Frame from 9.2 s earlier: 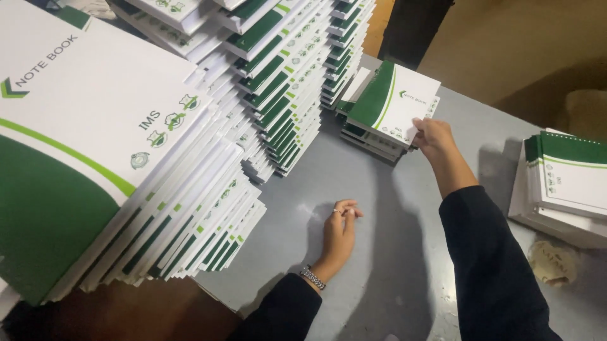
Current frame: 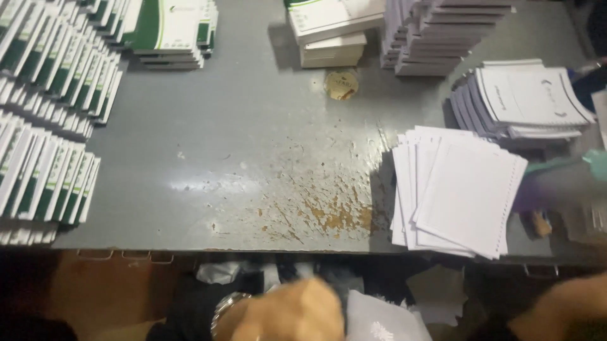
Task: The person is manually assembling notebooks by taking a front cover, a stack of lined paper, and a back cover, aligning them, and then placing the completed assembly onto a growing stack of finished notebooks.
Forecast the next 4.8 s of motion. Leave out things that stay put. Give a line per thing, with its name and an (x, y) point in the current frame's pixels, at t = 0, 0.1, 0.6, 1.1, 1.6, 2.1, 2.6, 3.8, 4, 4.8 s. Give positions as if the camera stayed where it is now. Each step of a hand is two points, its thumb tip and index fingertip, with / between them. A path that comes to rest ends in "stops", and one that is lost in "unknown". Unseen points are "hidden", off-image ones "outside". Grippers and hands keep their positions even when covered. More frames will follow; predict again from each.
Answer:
sheaf of white lined paper: (467, 194) (467, 194) (465, 194) (452, 197) (452, 196) (451, 197) (449, 193) (437, 190) (413, 196) (392, 202)
left hand: outside (350, 284)/(354, 293) (396, 209)/(379, 184) (415, 212)/(387, 179) (425, 208)/(396, 187) (417, 207)/(388, 184) outside (395, 189)/(394, 186) (391, 191)/(379, 188) (376, 195)/(369, 194)
right hand: (562, 212)/(566, 203) (551, 218)/(551, 210) (477, 210)/(513, 209) (462, 210)/(492, 195) (467, 202)/(493, 199) (468, 202)/(489, 202) (466, 209)/(483, 204) (445, 206)/(473, 199) (426, 209)/(460, 195) (416, 210)/(444, 202)

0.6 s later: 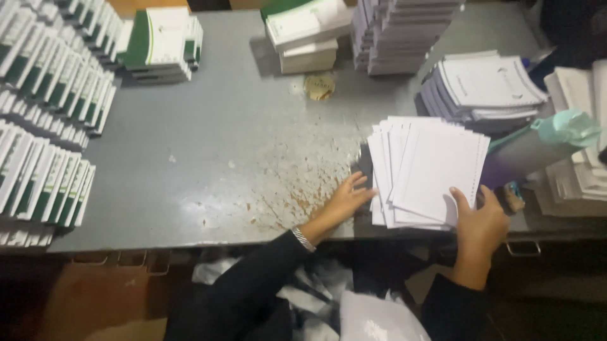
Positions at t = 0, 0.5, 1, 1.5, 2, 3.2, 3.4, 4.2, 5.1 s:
sheaf of white lined paper: (439, 174) (427, 176) (427, 176) (426, 176) (425, 174) (415, 173) (393, 180) (374, 188) (408, 175)
left hand: (376, 191)/(361, 173) (395, 194)/(370, 169) (402, 188)/(378, 176) (395, 187)/(370, 172) outside/(429, 310) (376, 176)/(377, 176) (372, 177)/(363, 179) (360, 183)/(354, 186) (399, 166)/(380, 168)
right hand: (454, 191)/(487, 188) (438, 190)/(465, 175) (444, 183)/(469, 181) (443, 182)/(465, 184) (443, 190)/(459, 186) (426, 192)/(451, 184) (407, 194)/(437, 178) (397, 194)/(422, 186) (429, 193)/(455, 183)

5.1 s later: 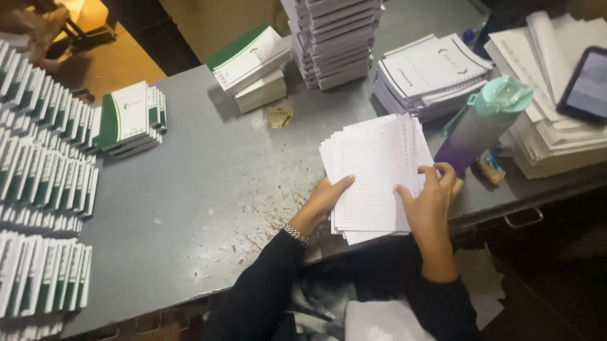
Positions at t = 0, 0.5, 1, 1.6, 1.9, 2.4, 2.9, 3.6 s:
sheaf of white lined paper: (372, 180) (391, 175) (349, 173) (267, 258) (252, 273) (247, 232) (255, 244) (254, 236)
left hand: (360, 174)/(349, 179) (344, 151)/(346, 160) (259, 223)/(313, 208) (241, 277)/(237, 263) (216, 285)/(214, 268) (203, 257)/(198, 246) (222, 262)/(211, 249) (218, 241)/(205, 236)
right hand: (400, 191)/(420, 174) (416, 186)/(426, 167) (372, 195)/(374, 179) (306, 258)/(297, 248) (303, 253)/(297, 249) (298, 223)/(299, 212) (289, 236)/(290, 221) (287, 223)/(289, 217)

